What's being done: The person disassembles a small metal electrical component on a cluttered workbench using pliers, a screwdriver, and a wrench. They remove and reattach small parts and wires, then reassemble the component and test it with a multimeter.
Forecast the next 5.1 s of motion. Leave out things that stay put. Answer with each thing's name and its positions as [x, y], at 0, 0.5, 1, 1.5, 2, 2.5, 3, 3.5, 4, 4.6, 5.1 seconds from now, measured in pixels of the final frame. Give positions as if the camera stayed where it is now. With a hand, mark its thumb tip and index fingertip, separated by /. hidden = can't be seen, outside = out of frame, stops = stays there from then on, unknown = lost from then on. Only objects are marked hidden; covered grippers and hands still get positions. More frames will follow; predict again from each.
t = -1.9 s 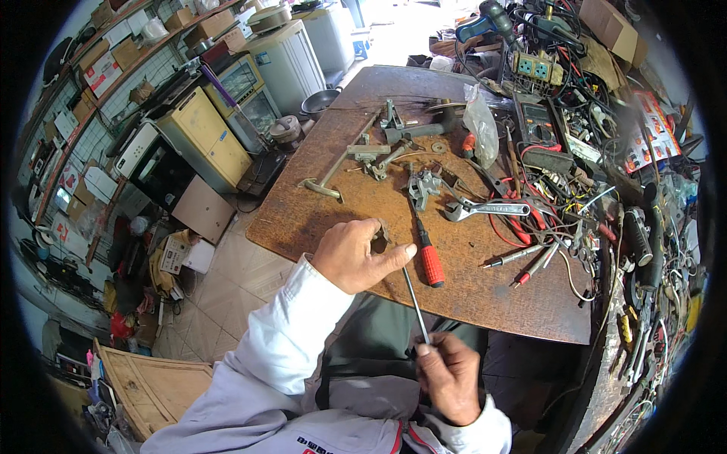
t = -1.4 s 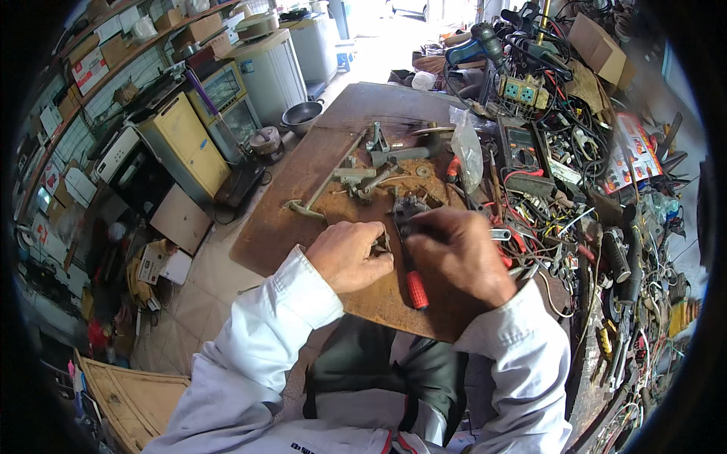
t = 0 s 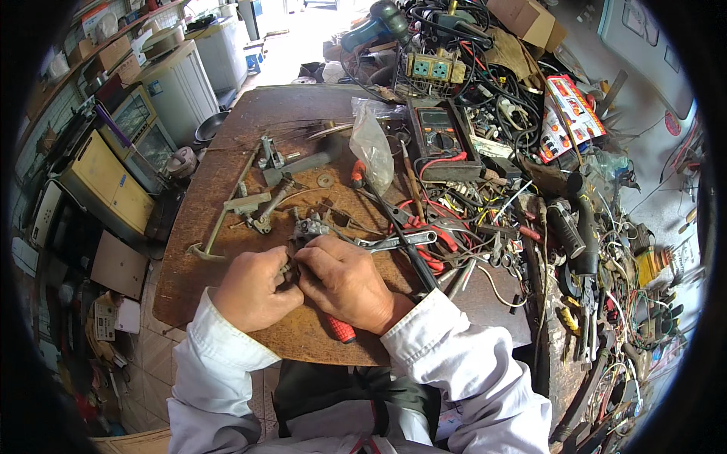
small metal fitting with thin tube: [289, 272] [279, 280] [294, 225] [295, 221] [294, 220] [294, 221] [284, 212] [300, 224] [299, 225] [228, 151] [164, 121]
left hand: [299, 286]/[290, 272] [291, 292]/[283, 276] [296, 238]/[278, 233] [297, 241]/[280, 238] [297, 239]/[279, 238] [296, 240]/[280, 237] [290, 236]/[279, 215] [293, 233]/[289, 210] [293, 249]/[291, 204] [205, 174]/[218, 144] [126, 93]/[132, 75]
right hand: [304, 276]/[301, 257] [311, 275]/[315, 258] [390, 124]/[389, 119] [380, 110]/[373, 105] unknown

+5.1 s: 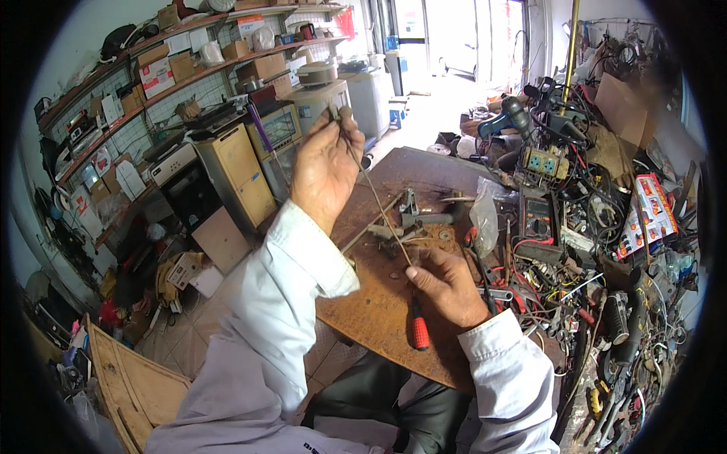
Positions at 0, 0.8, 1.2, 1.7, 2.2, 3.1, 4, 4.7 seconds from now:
grey metal valve assembly with wire and bracket: [423, 265] [423, 265] [423, 265] [423, 264] [416, 261] [428, 244] [437, 259] [440, 256]
small metal fitting with thin tube: [354, 153] [412, 241] hidden hidden hidden hidden hidden hidden
left hand: [330, 123]/[335, 113] [424, 246]/[419, 242] [430, 255]/[421, 254] [423, 274]/[424, 256] [415, 271]/[420, 256] [413, 228]/[426, 223] [424, 273]/[443, 246] [429, 277]/[440, 232]
right hand: [410, 270]/[410, 259] [492, 217]/[488, 217] [505, 191]/[496, 180] [540, 268]/[543, 263] [494, 312]/[508, 301] [522, 282]/[534, 264] [440, 275]/[446, 254] [444, 276]/[454, 253]

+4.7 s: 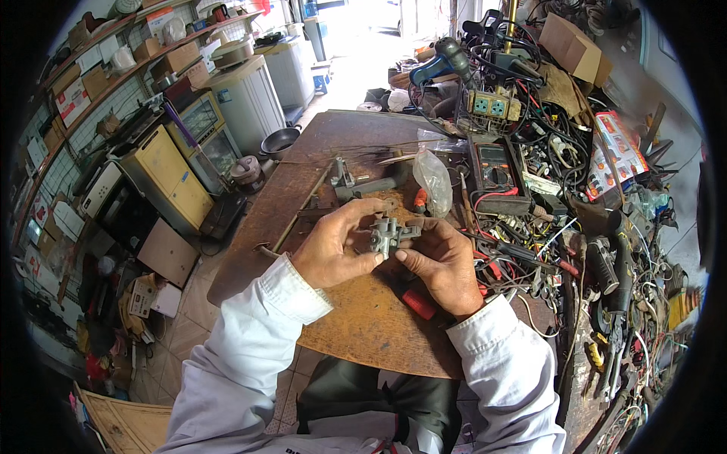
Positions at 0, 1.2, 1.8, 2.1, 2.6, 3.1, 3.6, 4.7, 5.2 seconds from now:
grey metal valve assembly with wire and bracket: [389, 235] [389, 236] [388, 239] [388, 238] [387, 239] [387, 239] [388, 238] [371, 218] [371, 219]
left hand: [380, 259]/[384, 203] [380, 260]/[386, 198] [385, 263]/[389, 200] [383, 263]/[389, 201] [384, 262]/[388, 201] [386, 263]/[388, 202] [384, 264]/[387, 202] [358, 219]/[368, 195] [353, 220]/[373, 198]
right hand: [398, 254]/[404, 225] [414, 238]/[410, 228] [418, 235]/[412, 232] [417, 234]/[411, 230] [419, 233]/[412, 231] [422, 232]/[414, 228] [422, 234]/[416, 224] [407, 255]/[413, 237] [415, 250]/[416, 239]

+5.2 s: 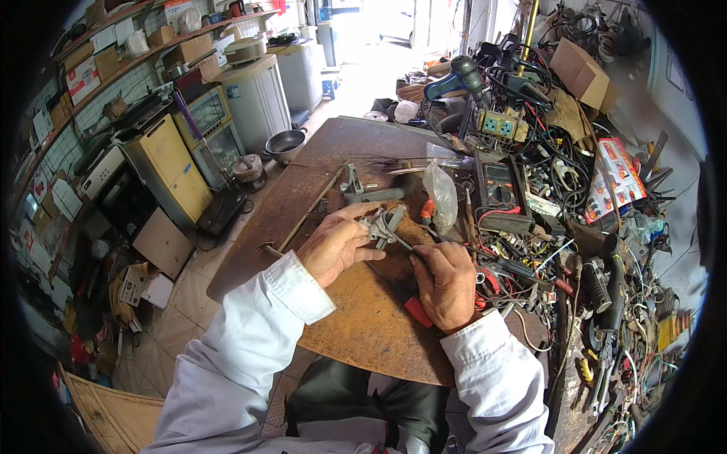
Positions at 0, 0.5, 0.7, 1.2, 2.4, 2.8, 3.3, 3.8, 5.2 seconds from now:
grey metal valve assembly with wire and bracket: [383, 227] [381, 225] [382, 225] [388, 231] [385, 230] [384, 229] [356, 213] [350, 206] [411, 251]
left hand: [362, 226]/[382, 206] [363, 233]/[378, 205] [364, 231]/[378, 207] [362, 207]/[391, 224] [367, 212]/[383, 219] [366, 213]/[379, 217] [338, 202]/[358, 200] [325, 191]/[351, 195] [398, 257]/[407, 250]
right hand: [419, 260]/[421, 250] [416, 263]/[417, 251] [415, 263]/[417, 252] [418, 259]/[424, 247] [417, 261]/[423, 247] [421, 258]/[422, 244] [432, 254]/[429, 239] [501, 230]/[506, 228] [363, 330]/[340, 304]

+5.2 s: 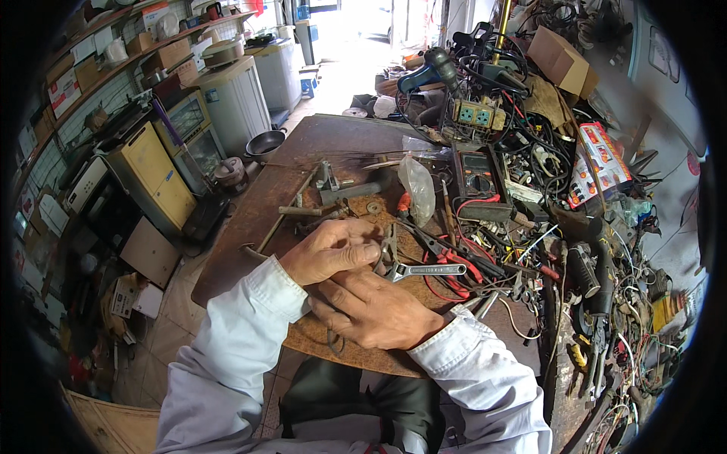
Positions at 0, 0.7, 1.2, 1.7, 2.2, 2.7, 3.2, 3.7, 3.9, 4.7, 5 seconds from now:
grey metal valve assembly with wire and bracket: [387, 244] [370, 223] [374, 231] [380, 237] [382, 234] [383, 236] [384, 237] [387, 244] [386, 241] [384, 250] [388, 243]
left hand: [375, 251]/[384, 244] [369, 241]/[378, 219] [368, 248]/[381, 226] [369, 250]/[380, 240] [371, 249]/[380, 237] [374, 252]/[374, 248] [374, 254]/[363, 248] [380, 259]/[375, 253] [377, 252]/[373, 247] stops
right hand: [345, 326]/[320, 301] [389, 269]/[385, 245] [398, 244]/[396, 227] [391, 249]/[387, 235] [391, 248]/[387, 237] [393, 245]/[389, 236] [397, 238]/[390, 238] [400, 236]/[392, 244] [399, 238]/[386, 234] [396, 241]/[394, 238] [398, 244]/[394, 232]

